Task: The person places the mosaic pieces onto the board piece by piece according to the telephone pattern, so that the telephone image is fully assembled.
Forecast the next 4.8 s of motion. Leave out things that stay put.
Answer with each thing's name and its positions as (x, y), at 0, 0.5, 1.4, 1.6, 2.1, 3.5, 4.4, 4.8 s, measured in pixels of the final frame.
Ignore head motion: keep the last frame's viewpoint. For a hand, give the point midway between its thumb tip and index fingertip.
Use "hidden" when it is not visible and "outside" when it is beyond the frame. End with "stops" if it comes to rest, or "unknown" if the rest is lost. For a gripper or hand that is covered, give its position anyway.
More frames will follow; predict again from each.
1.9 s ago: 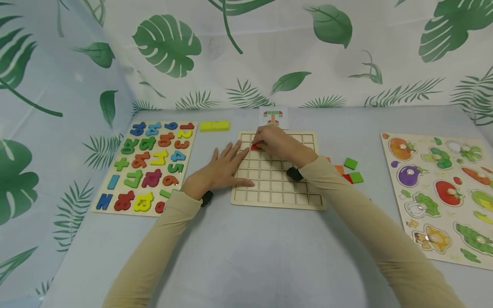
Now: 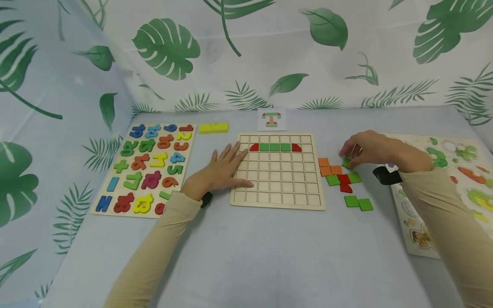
green square tile: (347, 163) (347, 163) (339, 150) (321, 147) (296, 153) stops
right hand: (352, 164) (352, 164) (346, 152) (329, 150) (303, 154) (303, 155) (303, 156) (314, 155)

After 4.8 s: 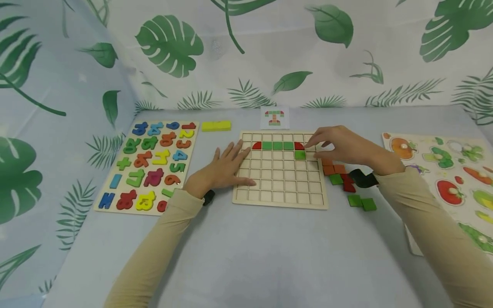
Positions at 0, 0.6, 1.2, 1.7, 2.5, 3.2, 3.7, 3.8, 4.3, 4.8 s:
green square tile: (357, 177) (357, 177) (358, 177) (360, 175) (278, 144) (259, 153) (256, 154) stops
right hand: (317, 154) (356, 175) (361, 179) (366, 179) (288, 147) (266, 151) stops

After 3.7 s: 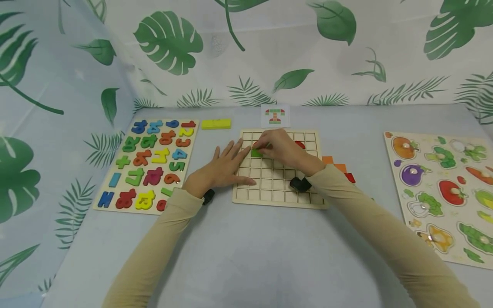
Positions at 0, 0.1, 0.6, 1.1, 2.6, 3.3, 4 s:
right hand: (263, 151) (263, 151) (263, 151) (263, 151) (338, 170) (342, 184) (341, 183)

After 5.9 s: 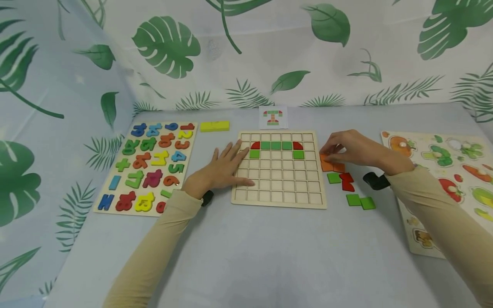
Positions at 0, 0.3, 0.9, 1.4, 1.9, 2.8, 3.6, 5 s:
orange square tile: (325, 157) (326, 158) (326, 155) (325, 154) (286, 141) (275, 154) stops
right hand: (331, 159) (333, 159) (332, 158) (332, 156) (294, 142) (283, 152) (283, 154) (315, 157)

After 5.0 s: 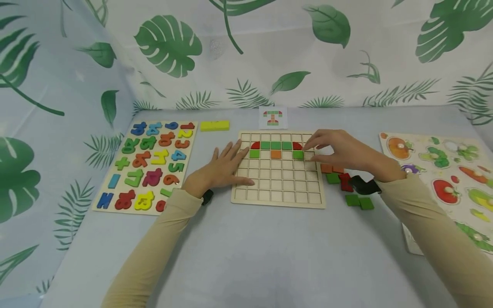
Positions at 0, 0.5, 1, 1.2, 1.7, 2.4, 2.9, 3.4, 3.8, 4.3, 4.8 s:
orange square tile: (338, 169) (338, 167) (338, 165) (339, 166) (339, 166) (310, 144) (278, 151) (275, 164) stops
right hand: (315, 157) (339, 168) (343, 167) (344, 167) (345, 168) (316, 144) (286, 150) (280, 162) stops

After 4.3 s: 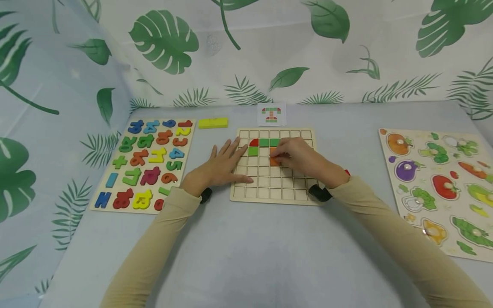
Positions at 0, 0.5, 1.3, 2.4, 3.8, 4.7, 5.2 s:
orange square tile: hidden hidden hidden (324, 164) (324, 156) (277, 159) (275, 171)
right hand: (282, 160) (282, 160) (300, 156) (331, 165) (330, 156) (287, 159) (282, 168)

